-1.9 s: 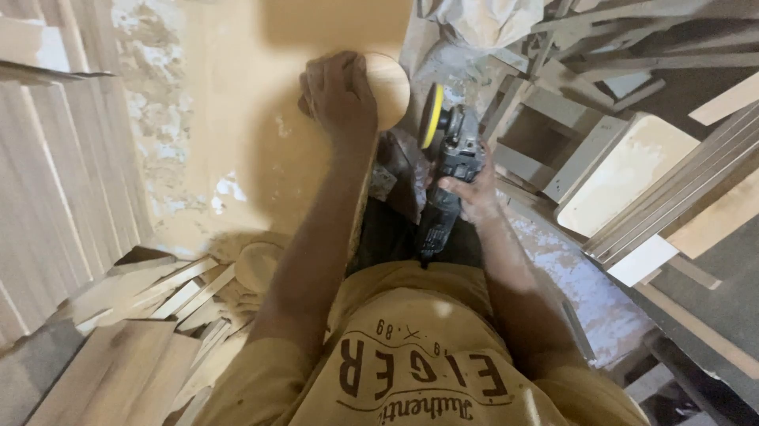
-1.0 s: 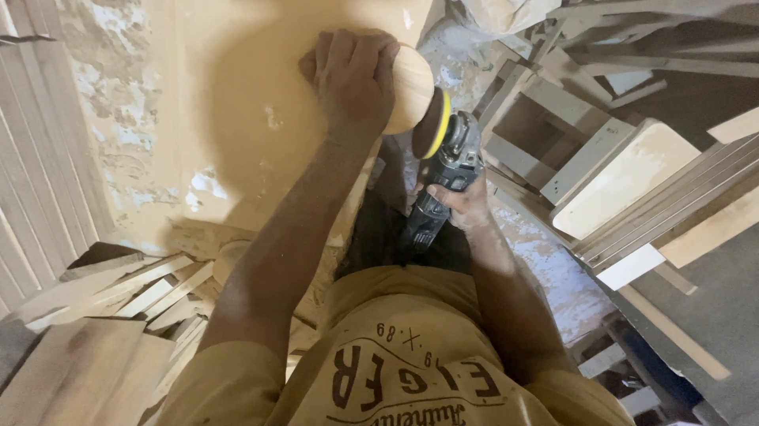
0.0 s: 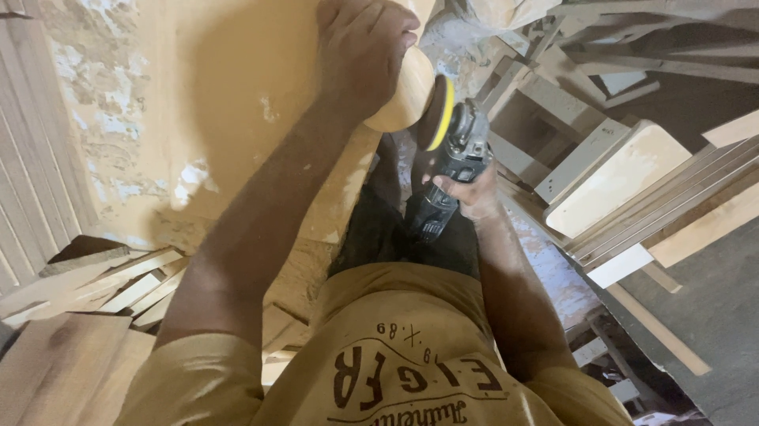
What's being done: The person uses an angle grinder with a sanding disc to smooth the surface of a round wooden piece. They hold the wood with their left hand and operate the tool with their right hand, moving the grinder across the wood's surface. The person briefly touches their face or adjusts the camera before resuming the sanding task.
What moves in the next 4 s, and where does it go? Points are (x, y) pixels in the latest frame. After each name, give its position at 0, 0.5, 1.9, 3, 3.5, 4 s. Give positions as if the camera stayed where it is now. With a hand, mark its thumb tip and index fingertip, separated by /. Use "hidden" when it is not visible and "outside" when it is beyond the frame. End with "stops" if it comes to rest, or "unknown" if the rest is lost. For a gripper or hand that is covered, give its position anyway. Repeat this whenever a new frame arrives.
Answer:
angle grinder with yellow sanding disc: (454, 157) (447, 164) (451, 160) (440, 164) (444, 163) (449, 163)
left hand: (405, 25)/(410, 33) (368, 50)/(364, 46) (384, 38)/(385, 49) (369, 52)/(369, 47) (374, 49)/(376, 50) (379, 44)/(383, 51)
right hand: (431, 179)/(442, 143) (426, 186)/(437, 157) (431, 185)/(444, 147) (418, 185)/(428, 164) (422, 188)/(436, 150) (426, 187)/(443, 149)

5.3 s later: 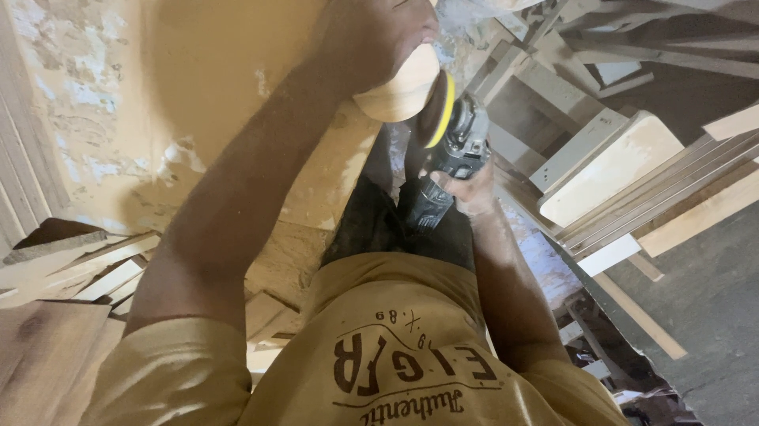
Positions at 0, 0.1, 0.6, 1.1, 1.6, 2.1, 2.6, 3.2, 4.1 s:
left hand: (404, 27)/(417, 42) (422, 26)/(418, 43) (381, 27)/(376, 25) (396, 12)/(385, 26) (400, 11)/(393, 29) (415, 16)/(402, 30) (425, 24)/(411, 37) (372, 35)/(374, 32) (395, 23)/(382, 40)
right hand: (429, 175)/(454, 120) (428, 173)/(448, 126) (418, 176)/(427, 156) (424, 174)/(428, 161) (426, 172)/(438, 146) (425, 174)/(441, 136) (424, 173)/(434, 144) (421, 176)/(438, 139) (423, 179)/(437, 135)

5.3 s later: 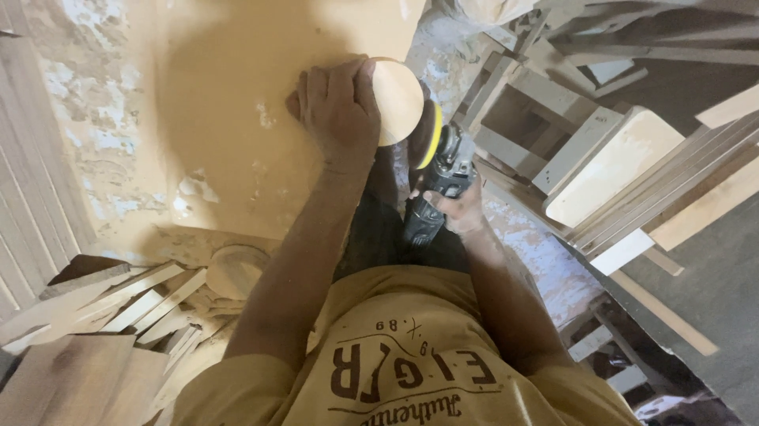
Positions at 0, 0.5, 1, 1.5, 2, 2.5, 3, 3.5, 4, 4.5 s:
left hand: (362, 64)/(359, 65) (379, 57)/(374, 68) (397, 60)/(393, 70) (412, 63)/(397, 70) (358, 70)/(359, 70) (369, 63)/(367, 76) (388, 62)/(379, 72) (417, 68)/(397, 67) (348, 71)/(347, 74) (374, 59)/(369, 68)
right hand: (422, 193)/(431, 167) (419, 194)/(430, 168) (421, 192)/(435, 152) (422, 191)/(431, 159) (418, 192)/(433, 154) (417, 190)/(435, 150) (419, 186)/(441, 144) (415, 190)/(428, 154) stops

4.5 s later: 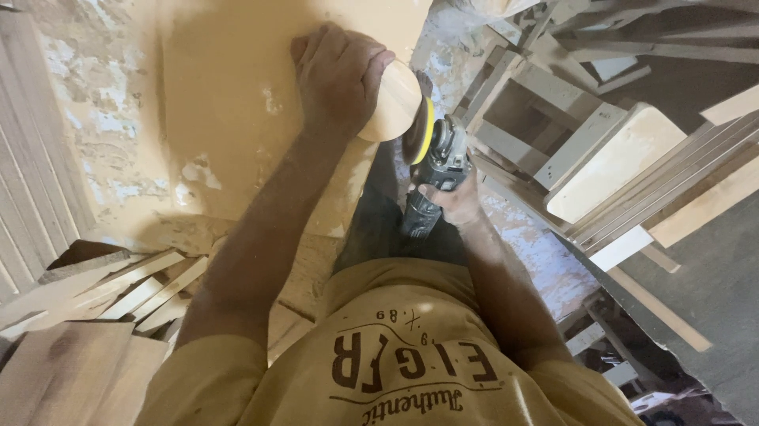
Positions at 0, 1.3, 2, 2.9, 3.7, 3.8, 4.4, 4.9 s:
round wooden disc: (381, 99) (383, 101) (382, 101) (337, 179) (345, 173) (346, 172) (344, 176) (342, 183)
angle grinder with yellow sanding disc: (436, 161) (441, 161) (487, 168) (575, 190) (388, 212) (388, 213) (376, 214) (453, 218)
left hand: (381, 46)/(375, 55) (368, 56)/(370, 64) (395, 140)/(410, 64) (373, 210)/(354, 141) (328, 156)/(320, 158) (325, 158)/(322, 157) (323, 160)/(322, 164) (320, 198)/(359, 151)
right hand: (419, 183)/(435, 146) (421, 185)/(432, 151) (466, 184)/(471, 170) (539, 214)/(619, 161) (408, 252)/(407, 195) (403, 248)/(412, 198) (416, 260)/(402, 193) (451, 253)/(478, 203)

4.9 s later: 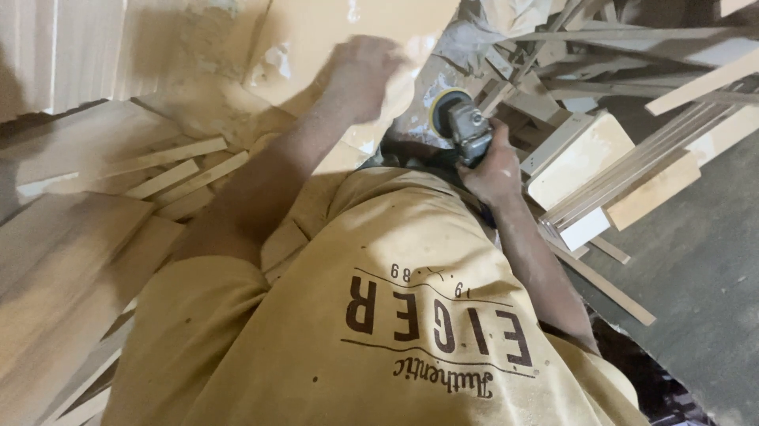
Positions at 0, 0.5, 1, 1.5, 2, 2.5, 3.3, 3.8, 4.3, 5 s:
round wooden disc: (387, 85) (383, 95) (385, 105) (389, 104) (390, 105) (389, 104) (392, 98) (393, 88) (365, 82) (367, 124)
angle grinder with yellow sanding disc: (468, 130) (473, 122) (452, 130) (409, 151) (412, 146) (417, 148) (478, 129) (500, 125) (490, 128) (457, 135)
left hand: (368, 91)/(405, 62) (377, 74)/(345, 88) (380, 89)/(361, 100) (376, 91)/(368, 90) (377, 91)/(367, 92) (377, 91)/(370, 89) (398, 106)/(394, 87) (390, 85)/(380, 61) (360, 80)/(344, 76) (380, 134)/(358, 106)
right hand: (462, 161)/(489, 120) (461, 154)/(491, 115) (447, 162)/(469, 117) (420, 186)/(426, 133) (416, 186)/(429, 126) (439, 184)/(434, 126) (470, 163)/(498, 106) (482, 163)/(521, 106) (478, 166)/(513, 113) (464, 175)/(473, 108)

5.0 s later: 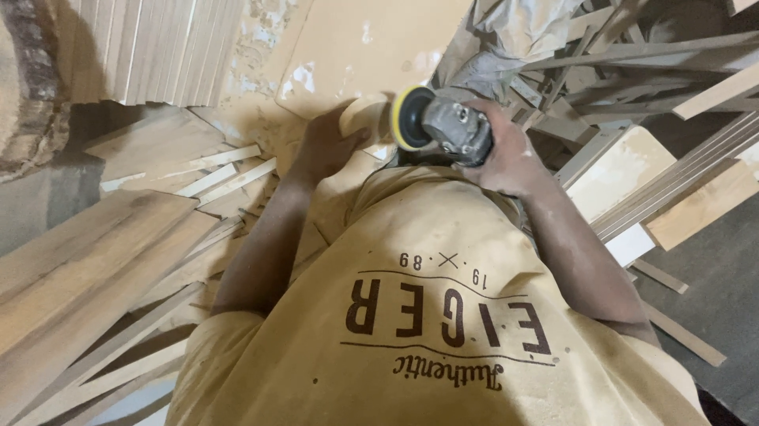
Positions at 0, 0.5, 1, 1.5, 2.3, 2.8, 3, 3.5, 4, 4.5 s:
round wooden disc: (369, 121) (359, 101) (329, 132) (362, 109) (353, 82) (355, 71) (352, 69) (373, 103) (379, 107) (381, 112)
angle grinder with yellow sanding disc: (452, 128) (467, 123) (484, 130) (442, 114) (449, 117) (455, 107) (461, 126) (500, 129) (461, 134) (401, 140)
left hand: (378, 128)/(362, 107) (337, 94)/(352, 95) (331, 142)/(318, 133) (372, 129)/(354, 101) (361, 99)/(338, 63) (352, 83)/(346, 60) (350, 85)/(335, 52) (371, 119)/(373, 120) (378, 108)/(380, 71) (378, 90)/(375, 85)
right hand: (462, 168)/(464, 101) (464, 163)/(482, 101) (478, 167)/(503, 113) (435, 152)/(450, 94) (445, 163)/(467, 98) (443, 150)/(472, 85) (451, 169)/(474, 111) (480, 167)/(520, 120) (454, 167)/(478, 123) (430, 174)/(418, 128)

